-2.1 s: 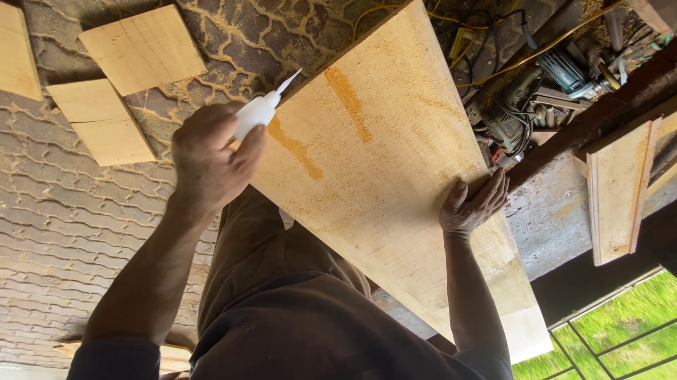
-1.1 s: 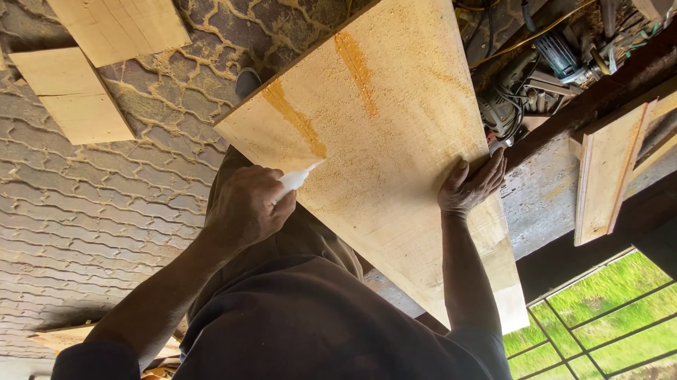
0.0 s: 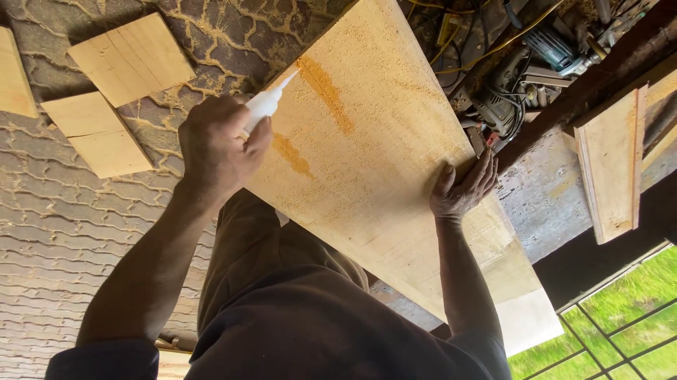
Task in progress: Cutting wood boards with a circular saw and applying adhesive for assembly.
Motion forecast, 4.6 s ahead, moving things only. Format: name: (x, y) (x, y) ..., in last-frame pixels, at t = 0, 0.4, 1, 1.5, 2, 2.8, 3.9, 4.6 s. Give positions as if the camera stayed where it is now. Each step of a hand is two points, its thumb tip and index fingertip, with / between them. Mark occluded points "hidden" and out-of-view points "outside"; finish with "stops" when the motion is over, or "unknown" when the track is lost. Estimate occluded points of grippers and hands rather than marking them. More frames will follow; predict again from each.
small white glue bottle: (261, 107) (269, 176) outside outside outside outside outside outside
long wide pale wooden plank: (400, 185) (400, 185) (400, 185) (400, 185) (400, 185) (400, 185) (414, 200) (423, 241)
left hand: (269, 116)/(261, 115) (230, 140)/(228, 127) (166, 209)/(167, 190) (106, 243)/(107, 217) (298, 302)/(314, 290) (353, 243)/(363, 231) (320, 261)/(327, 248) (224, 198)/(290, 180)
right hand: (450, 164)/(490, 149) (379, 113)/(441, 81) (380, 196)/(426, 195) (260, 240)/(303, 218) (305, 307)/(317, 290) (344, 327)/(340, 334) (374, 275)/(367, 257) outside

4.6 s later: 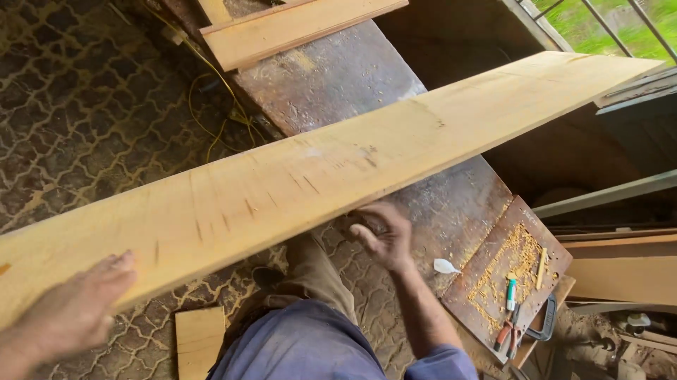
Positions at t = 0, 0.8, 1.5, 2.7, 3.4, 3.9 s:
long wide pale wooden plank: (333, 169) (280, 96) (282, 130) (316, 209) (304, 161) (304, 161)
left hand: (103, 313)/(131, 271) (91, 118)/(109, 131) (146, 198)/(168, 204) (223, 241)/(219, 262) (177, 45)/(190, 33) (178, 46)/(196, 28)
right hand: (360, 217)/(362, 208) (373, 38)/(404, 37) (319, 45)/(344, 46) (300, 45)/(314, 28) (216, 53)/(238, 23) (210, 54)/(223, 17)

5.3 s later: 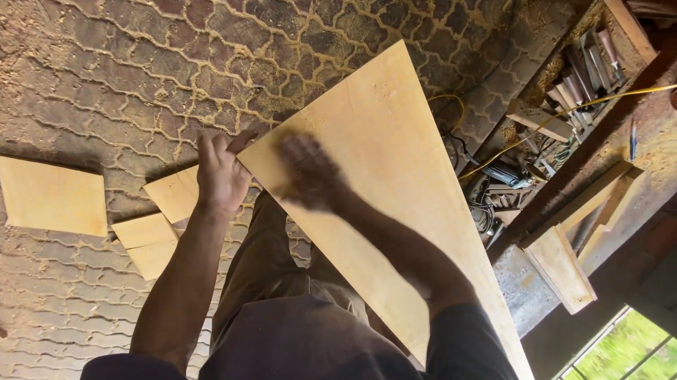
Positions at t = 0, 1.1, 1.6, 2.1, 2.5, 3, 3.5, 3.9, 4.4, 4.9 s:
small white glue bottle: hidden hidden outside outside outside outside (361, 151) (356, 133) (353, 135) (361, 160)
left hand: (200, 131)/(235, 136) (206, 127)/(236, 121) (264, 208)/(251, 207) (356, 300)/(344, 293) (368, 338)/(366, 316) (387, 341)/(381, 330) (324, 127)/(315, 128) (319, 120)/(311, 123) (324, 122)/(318, 122) (328, 140)/(319, 146)
right hand: (279, 190)/(288, 134) (301, 136)/(336, 85) (356, 333)/(353, 328) outside outside (391, 334)/(393, 314) (413, 277)/(456, 279) stops

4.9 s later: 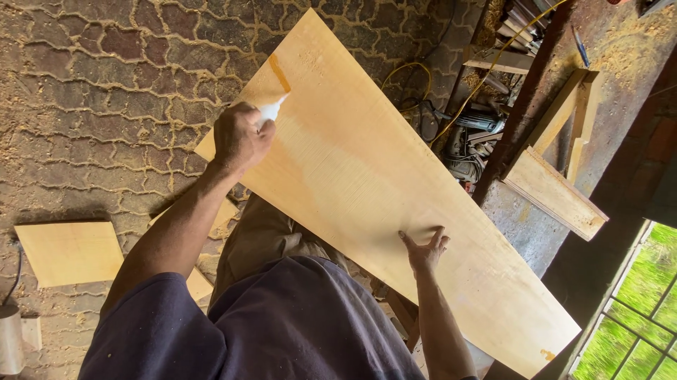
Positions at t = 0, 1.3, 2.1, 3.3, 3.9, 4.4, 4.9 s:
small white glue bottle: (269, 111) (212, 132) (228, 146) (244, 94) (350, 206) (454, 309) outside
left hand: (266, 117)/(260, 125) (226, 138)/(224, 141) (243, 149)/(236, 155) (255, 101)/(249, 104) (313, 198)/(302, 202) (380, 270)/(381, 258) (417, 346)/(422, 330)
right hand: (399, 236)/(444, 228) (400, 235)/(445, 227) (400, 235)/(445, 227) (400, 234)/(445, 226) (397, 230)/(443, 226) (384, 274)/(385, 254) (434, 355)/(435, 356)

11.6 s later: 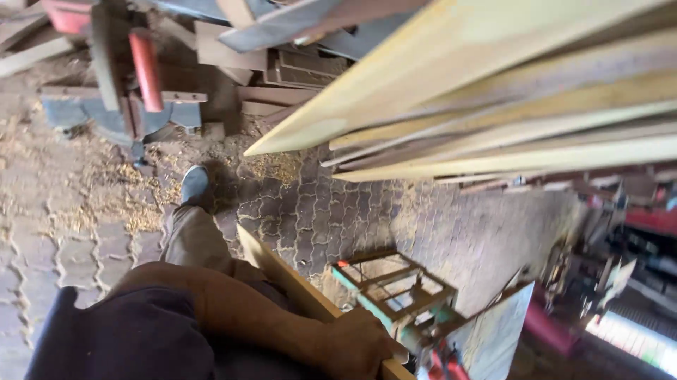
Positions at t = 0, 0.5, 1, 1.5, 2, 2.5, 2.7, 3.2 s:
long wide pale wooden plank: (317, 304) (425, 325) outside (557, 18) outside (422, 90) stops
left hand: (379, 377)/(393, 363) (446, 343)/(417, 302) (493, 222)/(496, 186) (490, 141)/(477, 119) (423, 97)/(383, 88) (225, 324)/(205, 328) (224, 313)/(205, 318) (267, 284)/(260, 279)

